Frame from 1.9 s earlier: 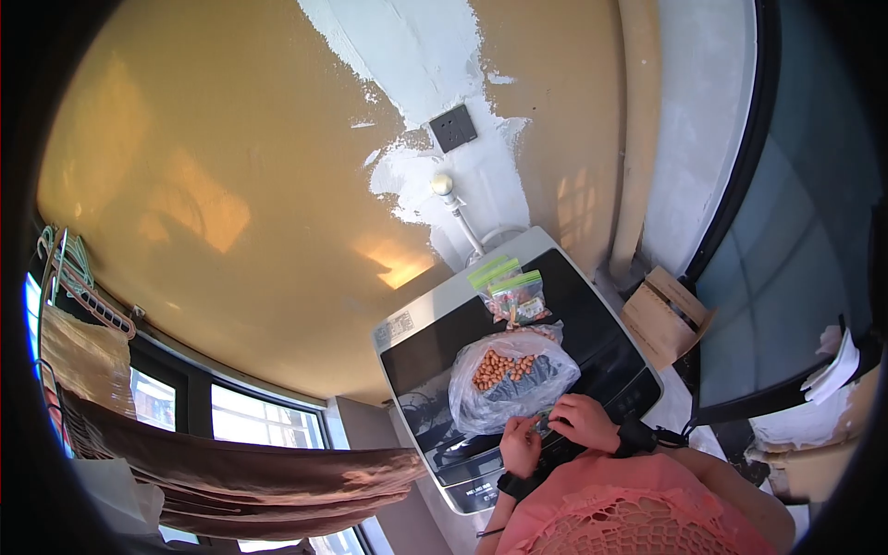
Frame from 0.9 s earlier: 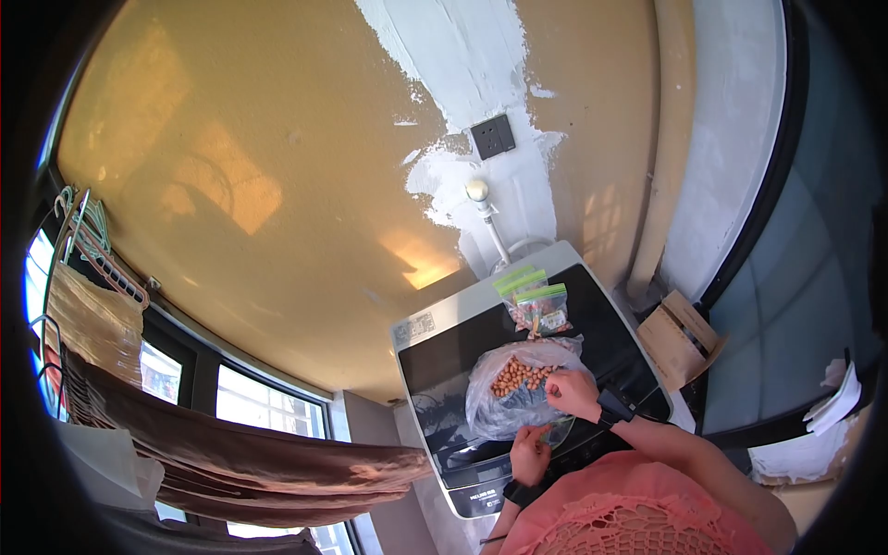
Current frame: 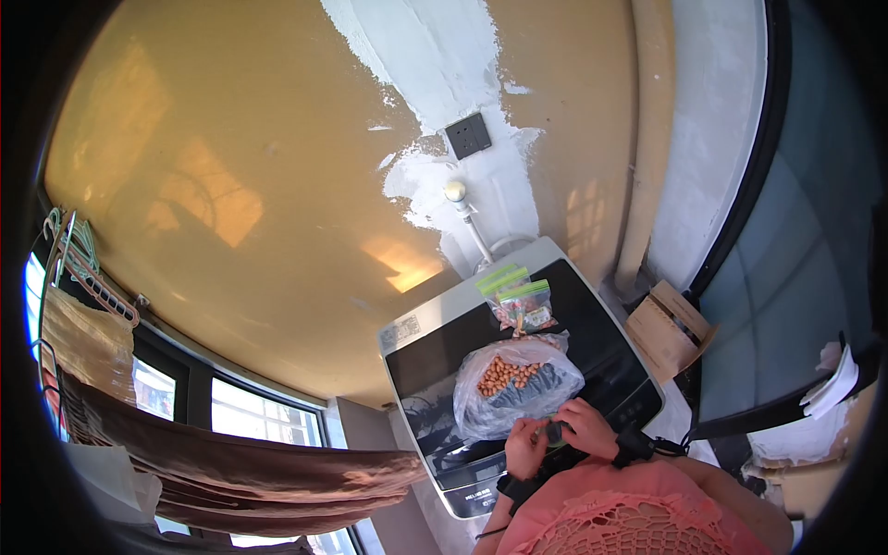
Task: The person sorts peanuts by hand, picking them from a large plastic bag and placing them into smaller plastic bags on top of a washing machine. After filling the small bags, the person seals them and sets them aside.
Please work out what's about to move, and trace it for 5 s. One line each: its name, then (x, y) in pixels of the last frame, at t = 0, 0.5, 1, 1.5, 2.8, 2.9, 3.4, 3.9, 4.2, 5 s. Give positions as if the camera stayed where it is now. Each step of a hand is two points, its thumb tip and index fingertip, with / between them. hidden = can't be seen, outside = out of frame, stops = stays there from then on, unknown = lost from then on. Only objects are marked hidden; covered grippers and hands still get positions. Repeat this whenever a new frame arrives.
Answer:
left hand: (542, 432)/(544, 420) (522, 397)/(519, 389) (527, 396)/(524, 392) (552, 436)/(547, 428) (530, 441)/(537, 429) (531, 440)/(538, 428) (532, 439)/(538, 425) (533, 439)/(539, 425) (536, 438)/(541, 425) (528, 399)/(528, 397)
right hand: (563, 429)/(558, 421) (564, 432)/(557, 423) (564, 432)/(557, 423) (563, 432)/(556, 424) (539, 387)/(533, 384) (540, 388)/(535, 386) (544, 417)/(544, 413) (555, 432)/(555, 426) (564, 431)/(559, 420) (567, 429)/(559, 419)

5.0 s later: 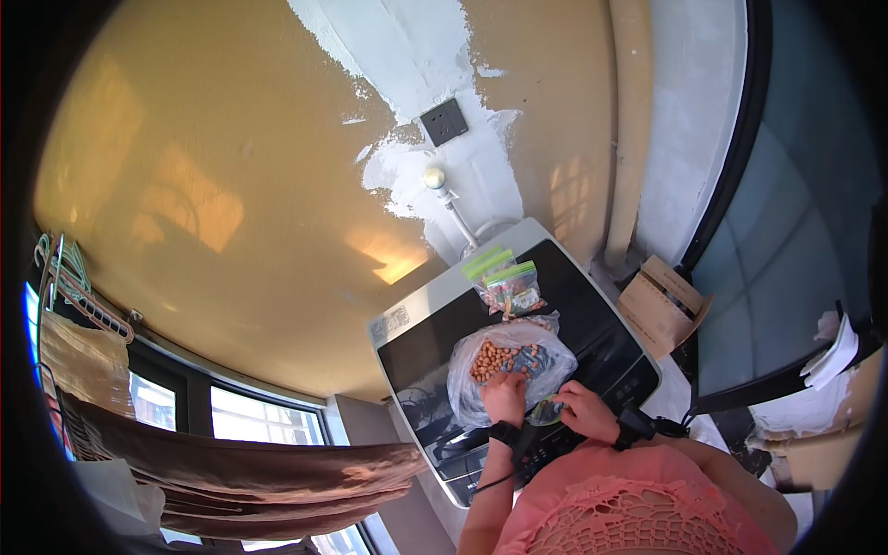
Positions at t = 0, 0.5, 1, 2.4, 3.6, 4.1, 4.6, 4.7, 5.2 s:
left hand: (523, 383)/(522, 380) (521, 386)/(519, 383) (549, 412)/(545, 404) (528, 426)/(532, 408) (529, 425)/(532, 407) (531, 422)/(534, 406) (527, 387)/(528, 380) stops
right hand: (563, 410)/(555, 401) (562, 411)/(553, 402) (562, 412)/(552, 399) (542, 371)/(536, 366) (548, 420)/(551, 409) (555, 421)/(560, 414) (561, 413)/(558, 407) stops

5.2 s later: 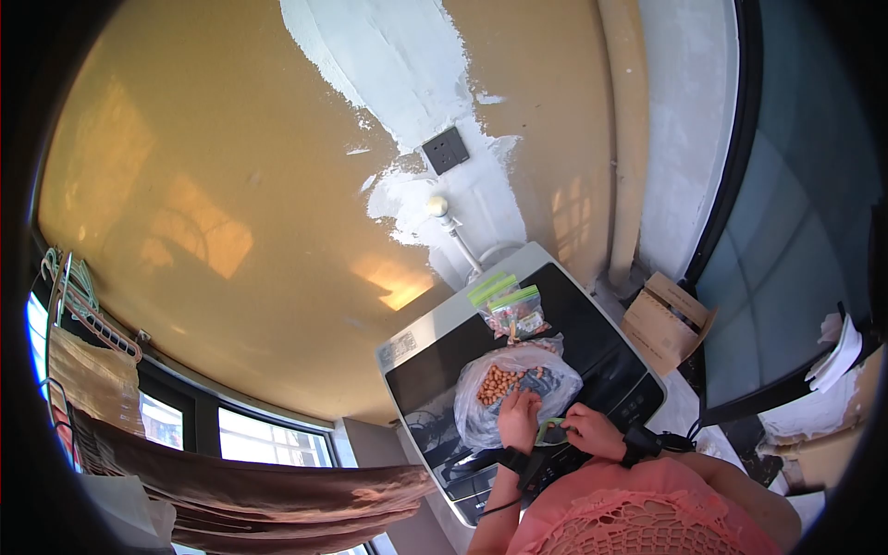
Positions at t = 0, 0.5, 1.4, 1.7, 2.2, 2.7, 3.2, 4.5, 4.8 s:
left hand: (537, 405)/(534, 401) (549, 444)/(545, 437) (533, 442)/(539, 430) (539, 445)/(541, 431) (542, 446)/(544, 429) (538, 446)/(540, 430) (538, 446)/(541, 428) (517, 393)/(516, 385) (515, 388)/(515, 386)
right hand: (569, 434)/(564, 427) (570, 432)/(563, 426) (554, 414)/(551, 408) (539, 400)/(531, 393) (529, 397)/(525, 390) (538, 430)/(542, 424) (556, 442)/(558, 428) (570, 433)/(561, 427) (569, 435)/(561, 428)

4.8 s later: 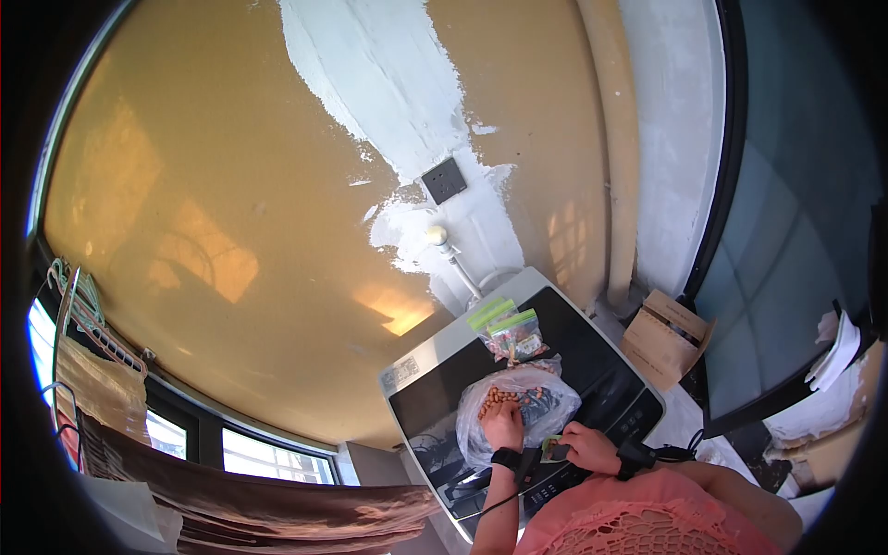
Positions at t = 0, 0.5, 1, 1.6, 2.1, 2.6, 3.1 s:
left hand: (516, 408)/(515, 406) (549, 446)/(547, 443) (547, 453)/(543, 448) (540, 462)/(544, 448) stops
right hand: (570, 451)/(561, 445) (568, 450)/(560, 444) (568, 452)/(561, 445) (558, 432)/(555, 427) (541, 406)/(535, 385) (545, 406)/(541, 403) (541, 434)/(541, 429)

